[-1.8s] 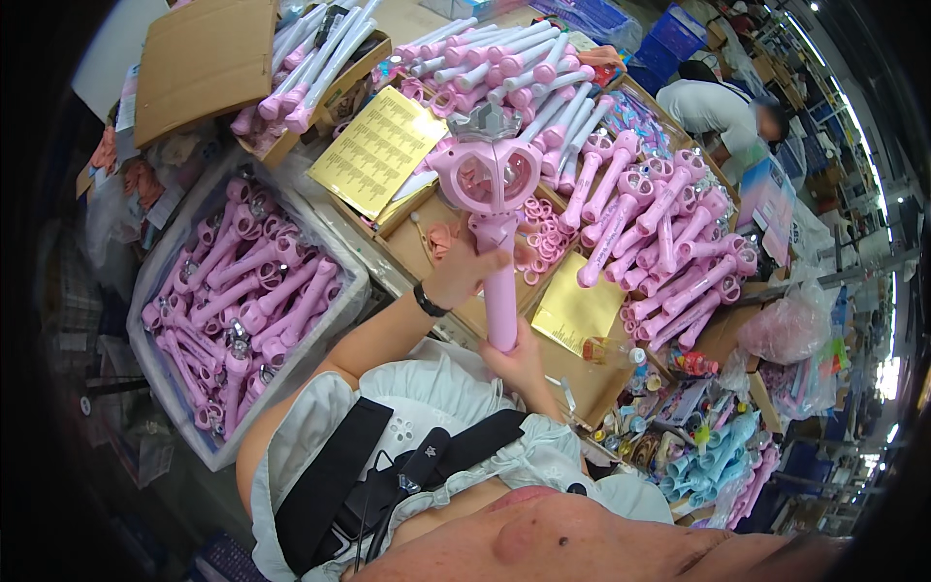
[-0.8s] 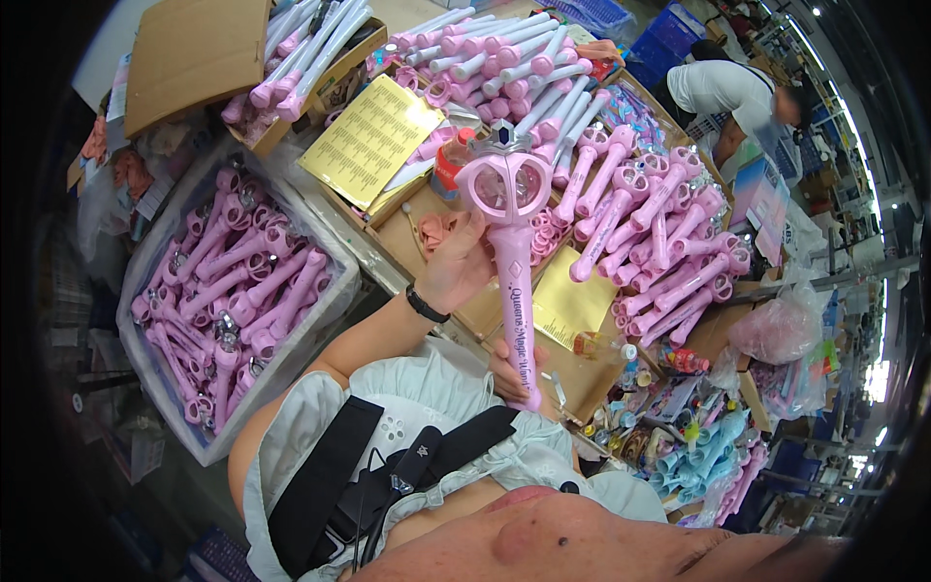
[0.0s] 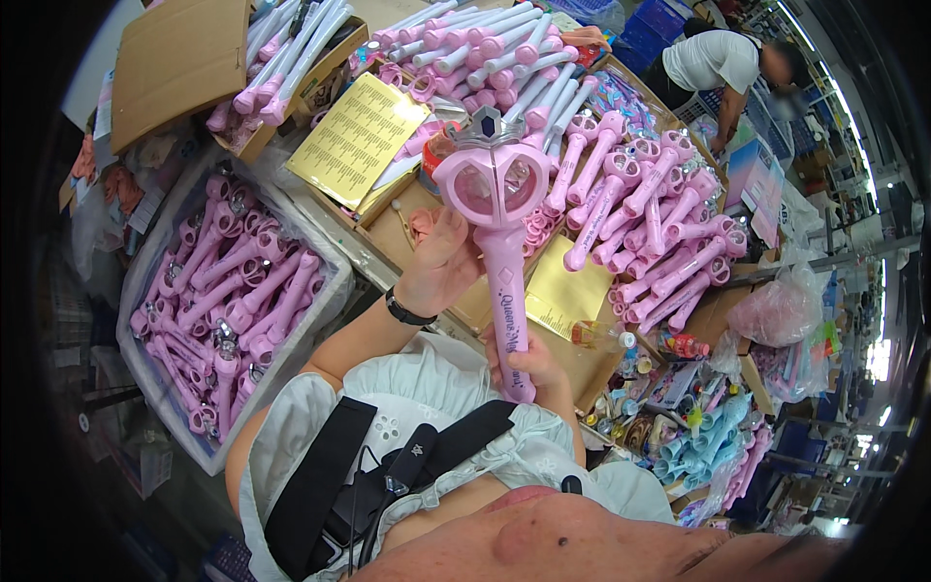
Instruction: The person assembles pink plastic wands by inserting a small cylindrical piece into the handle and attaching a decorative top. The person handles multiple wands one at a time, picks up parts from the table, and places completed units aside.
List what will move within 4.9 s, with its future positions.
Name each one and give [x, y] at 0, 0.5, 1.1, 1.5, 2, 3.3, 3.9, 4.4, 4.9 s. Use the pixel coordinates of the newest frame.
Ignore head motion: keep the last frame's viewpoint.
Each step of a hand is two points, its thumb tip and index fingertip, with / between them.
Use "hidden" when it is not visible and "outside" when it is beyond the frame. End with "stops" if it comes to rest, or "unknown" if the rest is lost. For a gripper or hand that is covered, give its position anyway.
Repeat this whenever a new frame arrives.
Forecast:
pink wand with silver crown: [502, 250] [508, 255] [515, 258] [515, 264] [515, 266] [514, 276] [493, 274] [497, 274] [389, 216]
left hand: [462, 214]/[488, 186] [474, 250]/[493, 203] [498, 259]/[496, 203] [514, 286]/[514, 240] [513, 289]/[511, 242] [481, 237]/[482, 199] [479, 231]/[461, 204] [468, 224]/[454, 194] [319, 161]/[386, 148]
right hand: [512, 359]/[486, 334] [512, 363]/[488, 334] [527, 328]/[507, 308] [546, 317]/[490, 327] [513, 342]/[500, 310] [541, 347]/[504, 346] [487, 339]/[515, 306] [491, 335]/[510, 301] [529, 316]/[532, 307]

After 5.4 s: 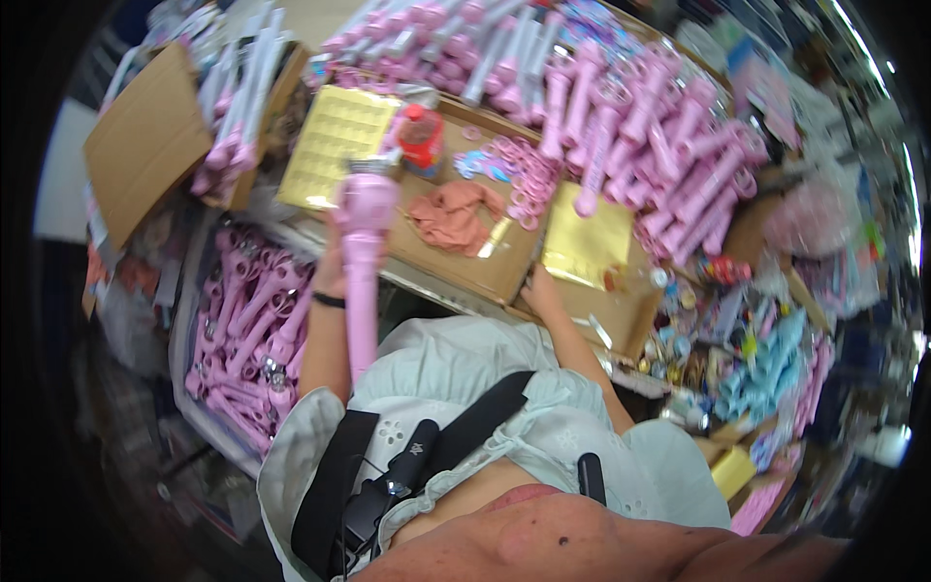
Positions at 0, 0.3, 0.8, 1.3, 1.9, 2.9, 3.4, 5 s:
pink wand with silver crown: [362, 262] [422, 262] [438, 261] [436, 228] [449, 258] [456, 289] [462, 282] [430, 253]
small white stick tool: [535, 264] [537, 247] [486, 252] [485, 253] hidden hidden hidden [549, 292]
left hand: [321, 210]/[383, 215] [412, 208]/[442, 208] [448, 224]/[444, 194] [450, 250]/[417, 196] [460, 292]/[410, 231] [461, 316]/[427, 254] [462, 315]/[439, 236] [448, 277]/[395, 213]
right hand: [525, 280]/[532, 271] [535, 258]/[544, 241] [488, 259]/[495, 245] [499, 263]/[499, 268] [494, 287]/[501, 292] [482, 339]/[478, 310] [493, 316]/[510, 332] [552, 290]/[557, 288]

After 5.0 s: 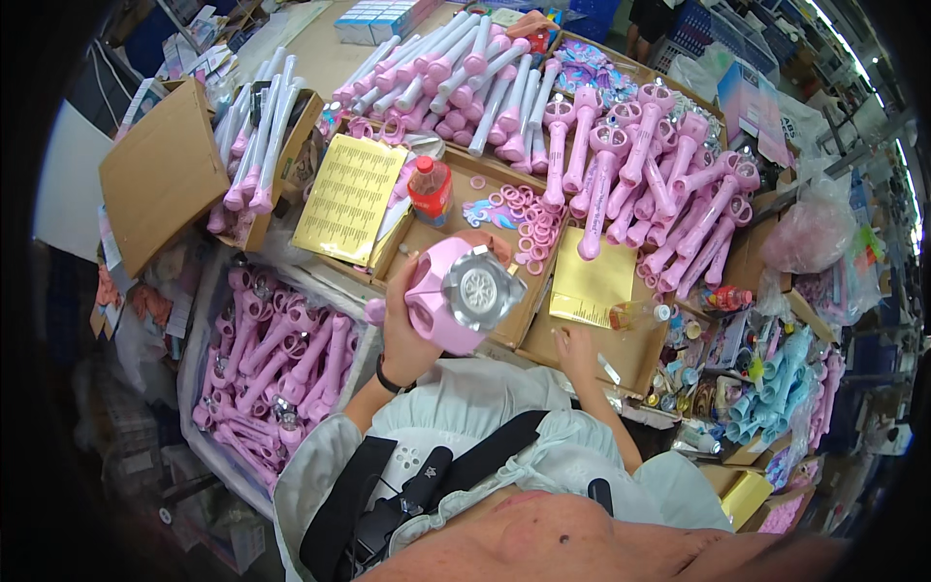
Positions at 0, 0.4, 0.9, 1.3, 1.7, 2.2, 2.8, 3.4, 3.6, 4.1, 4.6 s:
pink wand with silver crown: [444, 298] [468, 372] [471, 334] [411, 337] [409, 345] [357, 320] [342, 322] [342, 324] [344, 323] [331, 304] [380, 286]
clear printed label sticker: hidden hidden hidden hidden hidden hidden hidden [580, 314] [580, 315] [601, 316] [506, 313]
left hand: [462, 320]/[411, 261] [450, 390]/[456, 308] [465, 377]/[456, 290] [419, 362]/[415, 313] [420, 368]/[409, 322] [374, 326]/[354, 293] [339, 312]/[321, 287] [335, 314]/[317, 287] [337, 312]/[318, 286] [308, 298]/[294, 270] [311, 283]/[329, 245]
right hand: [560, 332]/[565, 329] [527, 337]/[528, 335] [527, 339]/[526, 337] [576, 312]/[580, 297] [575, 315]/[581, 300] [575, 314]/[576, 296] [576, 314]/[577, 296] [574, 319]/[580, 313] [575, 323]/[582, 321] [592, 329]/[599, 325] [524, 310]/[544, 262]

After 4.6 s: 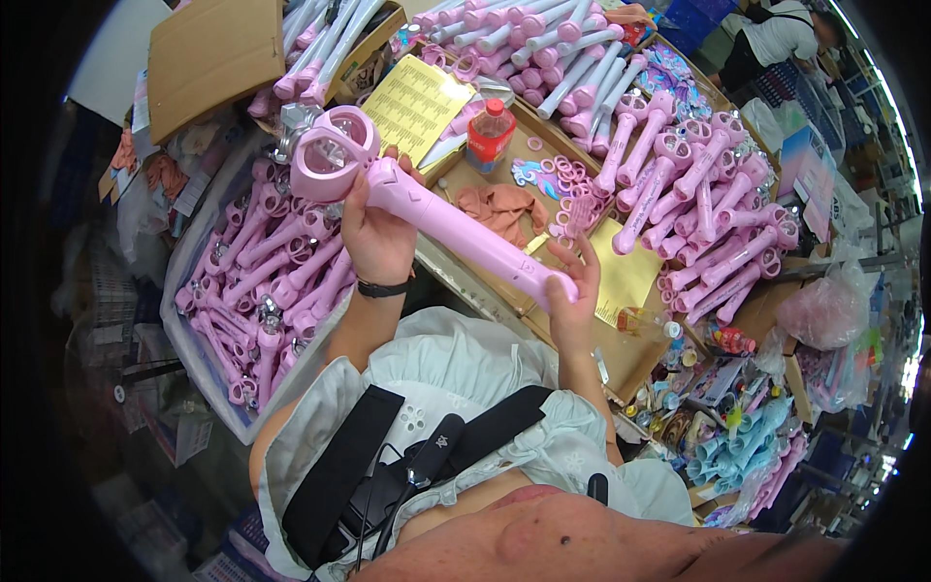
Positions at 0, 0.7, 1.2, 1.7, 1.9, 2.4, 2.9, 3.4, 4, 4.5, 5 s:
pink wand with silver crown: [422, 208] [438, 233] [472, 227] [468, 216] [467, 218] [470, 237] [471, 235] [469, 234] [470, 237] [470, 238] [452, 250]
clear printed label sticker: [535, 276] [579, 279] [579, 269] [579, 260] [561, 265] [554, 273] [553, 272] [551, 270] [550, 273] [550, 272] [544, 268]
left hand: [352, 183]/[380, 152] [481, 269]/[486, 221] [528, 265]/[529, 220] [518, 255]/[517, 207] [515, 263]/[514, 211] [513, 283]/[518, 232] [514, 281]/[519, 230] [512, 281]/[518, 231] [512, 284]/[518, 232] stops
right hand: [554, 279]/[586, 239] [597, 305]/[613, 294] [547, 303]/[557, 297] [598, 275]/[609, 274] [589, 271]/[601, 268] [583, 280]/[593, 277] [582, 278]/[592, 274] [579, 278]/[590, 274] [575, 282]/[588, 277] [576, 281]/[588, 277] [569, 274]/[603, 267]

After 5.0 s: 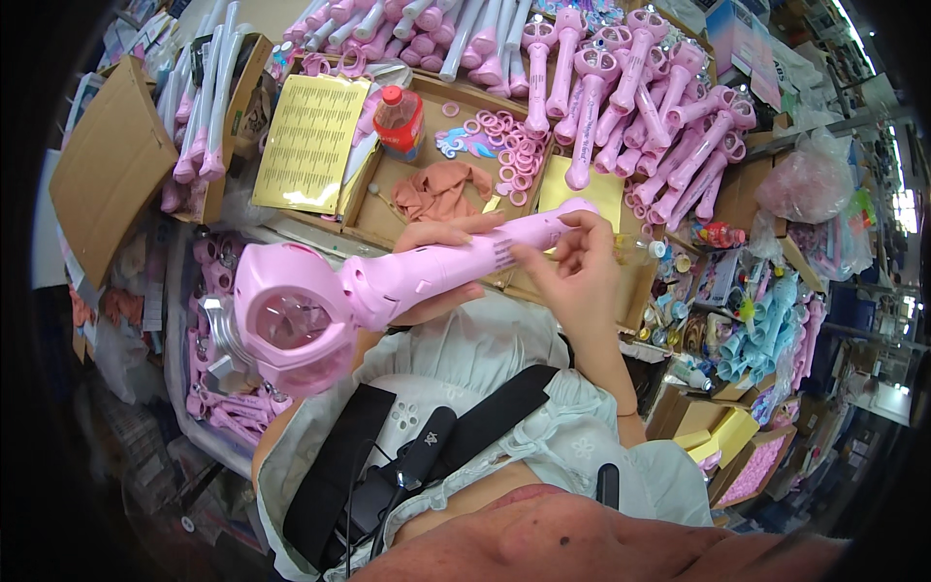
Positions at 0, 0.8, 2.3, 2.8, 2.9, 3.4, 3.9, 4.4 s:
pink wand with silver crown: [400, 279] [509, 107] [496, 139] [505, 148] [507, 148] [500, 152] [484, 159] [459, 167]
clear printed label sticker: [502, 253] [505, 186] [508, 206] hidden hidden hidden hidden hidden
left hand: [478, 296]/[463, 242] [489, 158]/[457, 115] [518, 235]/[514, 183] [512, 267]/[534, 205] [518, 258]/[525, 197] [518, 233]/[504, 187] [498, 193]/[503, 168] [381, 124]/[427, 112]
right hand: [531, 250]/[564, 228] [483, 251]/[512, 218] [489, 283]/[490, 257] [524, 307]/[490, 281] [515, 301]/[492, 267] [490, 296]/[495, 258] [486, 311]/[488, 277] [494, 307]/[490, 275]

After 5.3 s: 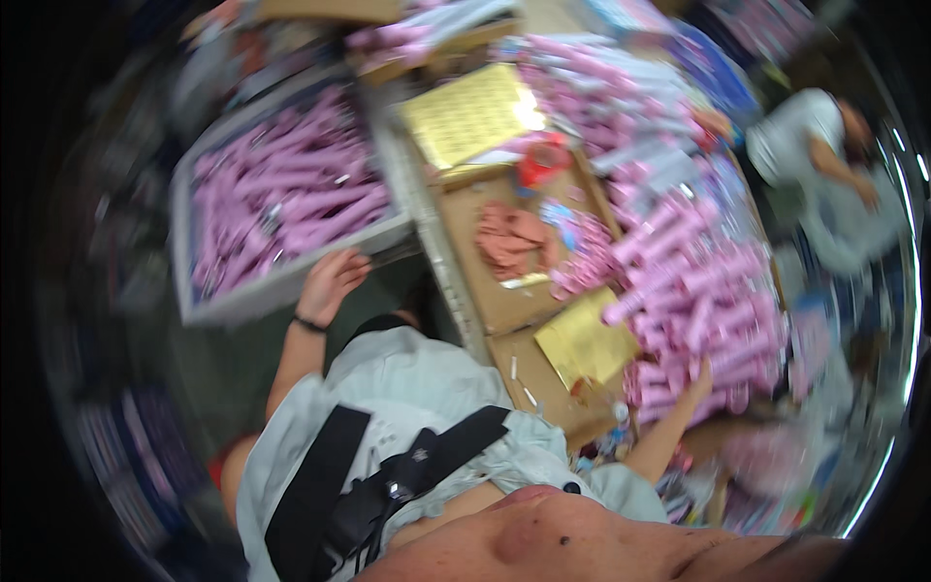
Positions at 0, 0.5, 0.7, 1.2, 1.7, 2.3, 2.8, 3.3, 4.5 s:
pink wand with silver crown: [716, 356] [729, 359] [732, 362] [703, 324] [713, 371] stops
pink wand with silver crown: hidden hidden hidden hidden [330, 171] [320, 194] [491, 212] [594, 266] [580, 187]
orange cloth: [515, 240] [515, 240] [515, 240] [515, 240] [515, 240] [518, 248] [498, 216] [595, 247] [494, 265]
left hand: [343, 253]/[354, 252] [346, 232]/[353, 236] [326, 222]/[332, 227] [333, 188]/[326, 180] [336, 178]/[340, 158] [329, 189]/[335, 175] [507, 188]/[521, 193] [503, 336]/[513, 307] [575, 152]/[583, 118]
right hand: [705, 358]/[700, 355] [693, 359]/[698, 379] [687, 363]/[694, 382] [674, 334]/[687, 332] [240, 127]/[279, 106] [547, 247]/[560, 247] [522, 204]/[518, 195] [630, 239]/[614, 238] [497, 264]/[528, 254]

